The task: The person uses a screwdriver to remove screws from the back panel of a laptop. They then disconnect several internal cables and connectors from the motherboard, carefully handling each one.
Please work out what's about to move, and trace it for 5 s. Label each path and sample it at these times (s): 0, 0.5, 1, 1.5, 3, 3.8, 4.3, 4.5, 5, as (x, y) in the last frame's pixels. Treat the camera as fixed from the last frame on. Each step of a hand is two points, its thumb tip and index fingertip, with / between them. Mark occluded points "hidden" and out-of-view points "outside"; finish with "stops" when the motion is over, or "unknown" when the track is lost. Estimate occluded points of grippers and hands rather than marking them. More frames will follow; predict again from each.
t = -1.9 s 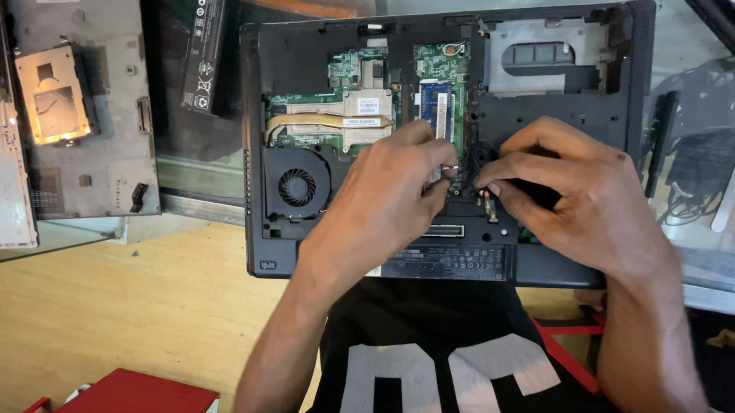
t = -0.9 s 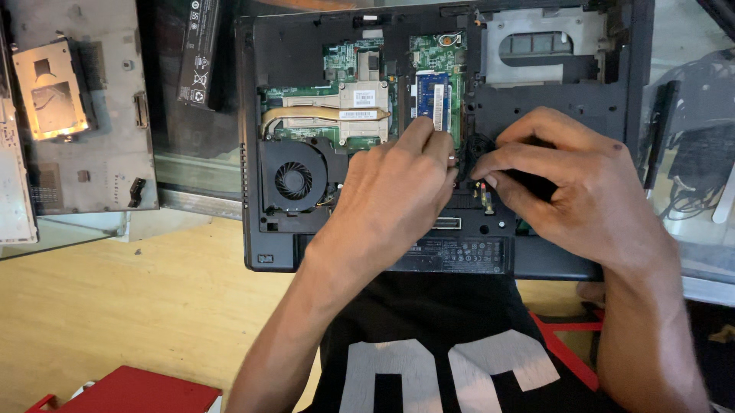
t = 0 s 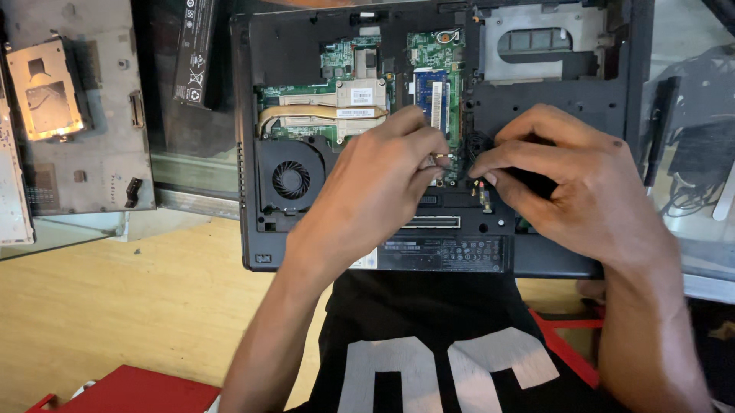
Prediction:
left hand: (436, 171)/(436, 168) (445, 168)/(437, 152) (441, 172)/(440, 148) (437, 168)/(456, 143) (439, 164)/(437, 160) (429, 169)/(430, 169) (381, 201)/(430, 149) (394, 184)/(432, 152) (412, 166)/(431, 163)
right hand: (491, 180)/(472, 170) (487, 180)/(472, 169) (490, 184)/(473, 170) (488, 182)/(475, 167) (493, 178)/(474, 168) (492, 181)/(474, 166) (492, 177)/(477, 168) (496, 174)/(480, 171) (514, 174)/(497, 179)

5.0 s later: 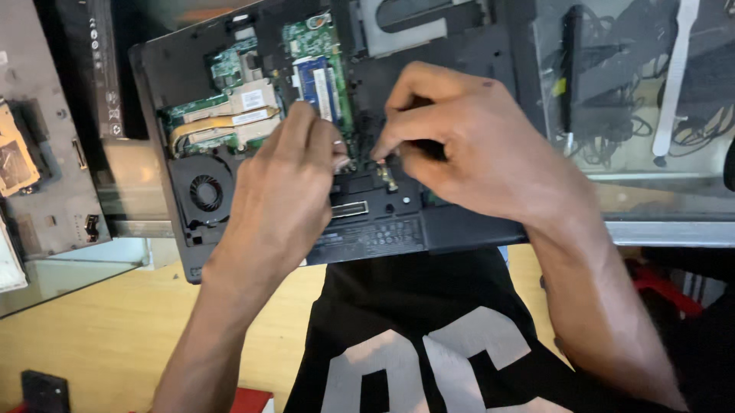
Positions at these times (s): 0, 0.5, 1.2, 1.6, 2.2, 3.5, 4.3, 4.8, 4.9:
black antenna wire bundle with gold connectors: (379, 163) (381, 157) (385, 158) (384, 165) (340, 135) (347, 172) (355, 166) stops
left hand: (309, 159)/(321, 153) (319, 152)/(331, 141) (341, 137)/(332, 114) (342, 142)/(339, 129) (307, 134)/(301, 117) (328, 185)/(310, 172) (332, 183)/(327, 176) stops
right hand: (396, 149)/(377, 157) (408, 143)/(386, 152) (411, 203)/(411, 196) (415, 206)/(401, 192) (356, 155)/(367, 146) (387, 174)/(361, 171) (384, 128)/(367, 114) (386, 135)/(359, 121) (376, 131)/(358, 121)

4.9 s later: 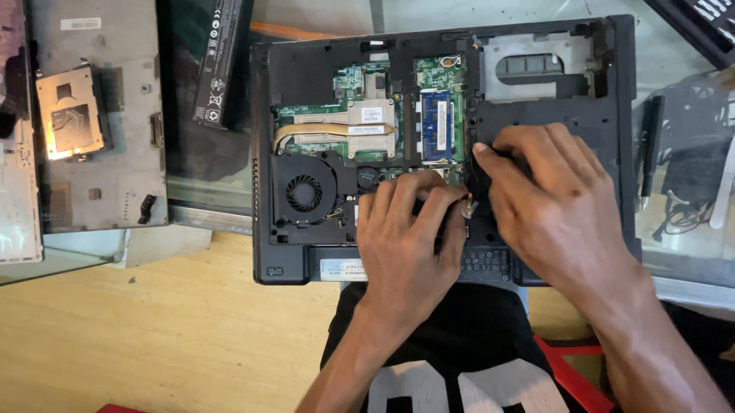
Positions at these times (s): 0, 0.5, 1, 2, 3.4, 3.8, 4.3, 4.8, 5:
black antenna wire bundle with gold connectors: (477, 192) (470, 185) (471, 182) (471, 174) (474, 166) (475, 163) (475, 170) (473, 173) (472, 182)
left hand: (460, 197)/(459, 196) (446, 174)/(452, 166) (450, 183)/(453, 183) (461, 165)/(465, 158) (463, 171)/(463, 166) (450, 181)/(465, 181) (458, 178)/(457, 180) (452, 175)/(458, 184) (453, 180)/(463, 177)
right hand: (494, 162)/(481, 150) (482, 155)/(480, 146) (479, 144)/(482, 147) (469, 145)/(475, 149) (471, 140)/(480, 147) (473, 138)/(478, 142) (492, 150)/(485, 140) (491, 158)/(480, 140) (488, 156)/(485, 151)

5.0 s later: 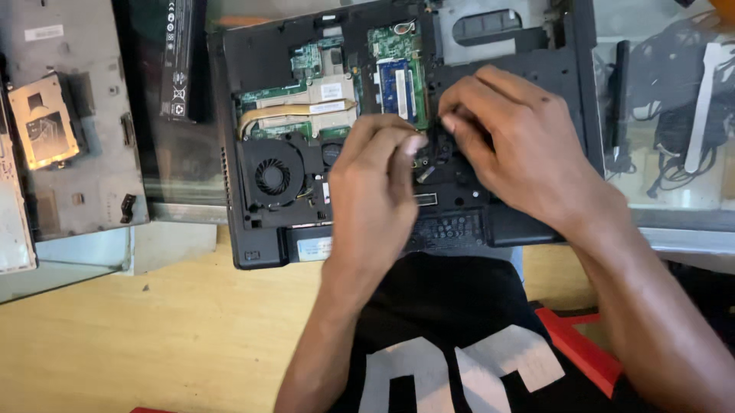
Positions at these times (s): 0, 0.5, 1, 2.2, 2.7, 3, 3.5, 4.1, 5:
black antenna wire bundle with gold connectors: (434, 143) (426, 146) (427, 155) (418, 138) (416, 145) (418, 147) (413, 147) (428, 147) (414, 148)
left hand: (411, 142)/(422, 138) (401, 158)/(410, 132) (409, 165)/(416, 147) (391, 156)/(392, 125) (402, 158)/(394, 145) (403, 153)/(389, 152) (389, 142)/(390, 136) (381, 160)/(402, 153) (397, 147)/(373, 154)
right hand: (450, 115)/(447, 110) (440, 143)/(426, 123) (443, 150)/(434, 145) (434, 149)/(424, 131) (434, 145)/(424, 136) (427, 133)/(422, 132) (428, 164)/(452, 160) (447, 150)/(438, 142) (432, 156)/(430, 156)

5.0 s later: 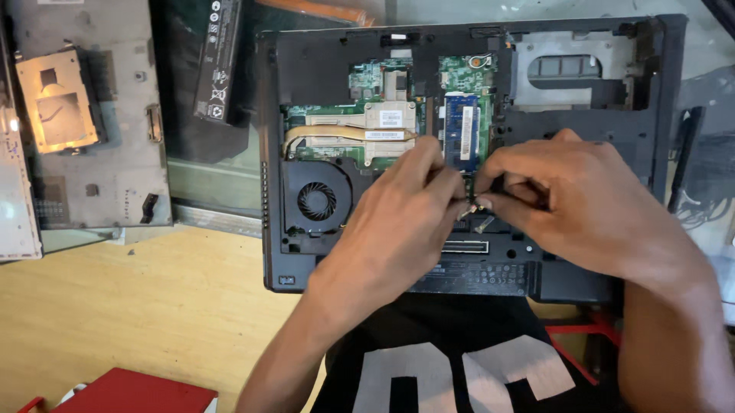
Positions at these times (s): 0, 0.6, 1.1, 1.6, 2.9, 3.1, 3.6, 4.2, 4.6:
black antenna wire bundle with gold connectors: (477, 201) (478, 194) (494, 187) (484, 191) (477, 194) (478, 192) (479, 192) (496, 197) (486, 176)
left hand: (463, 202)/(438, 206) (443, 201)/(456, 199) (456, 205)/(453, 204) (412, 203)/(447, 181) (473, 187)/(463, 182) (469, 187)/(460, 178) (432, 197)/(459, 174) (425, 193)/(461, 183) (447, 173)/(461, 175)
right hand: (489, 207)/(488, 206) (482, 221)/(477, 204) (495, 204)/(496, 193) (490, 206)/(495, 203) (482, 191)/(482, 190) (480, 201)/(481, 177) (479, 203)/(482, 191) (502, 193)/(496, 186) (499, 190)/(497, 180)

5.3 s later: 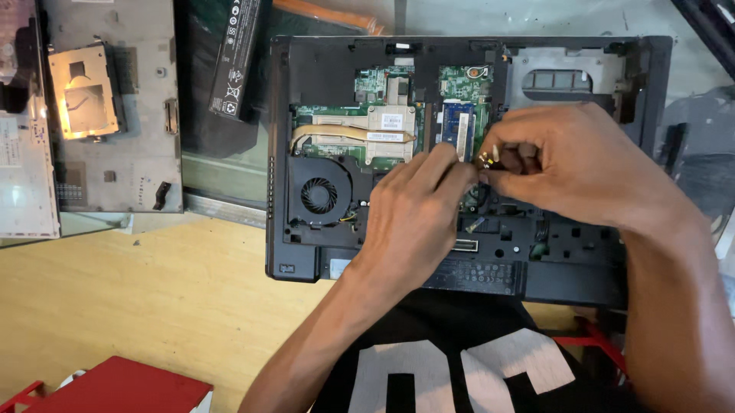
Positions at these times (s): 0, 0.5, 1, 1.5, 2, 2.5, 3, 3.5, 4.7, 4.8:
black antenna wire bundle with gold connectors: (486, 163) (469, 185) (473, 184) (475, 177) (472, 184) (473, 176) (468, 172) (468, 175) stops
left hand: (453, 173)/(463, 181) (449, 183)/(456, 178) (460, 182)/(462, 169) stops
right hand: (487, 179)/(491, 180) (477, 200)/(488, 178) (484, 192)/(476, 177) (488, 184)/(482, 175) (486, 192)/(480, 178) (482, 185)/(485, 184) (473, 190)/(469, 171) (471, 191)/(459, 169) (472, 194)/(470, 168) (474, 191)/(473, 168)

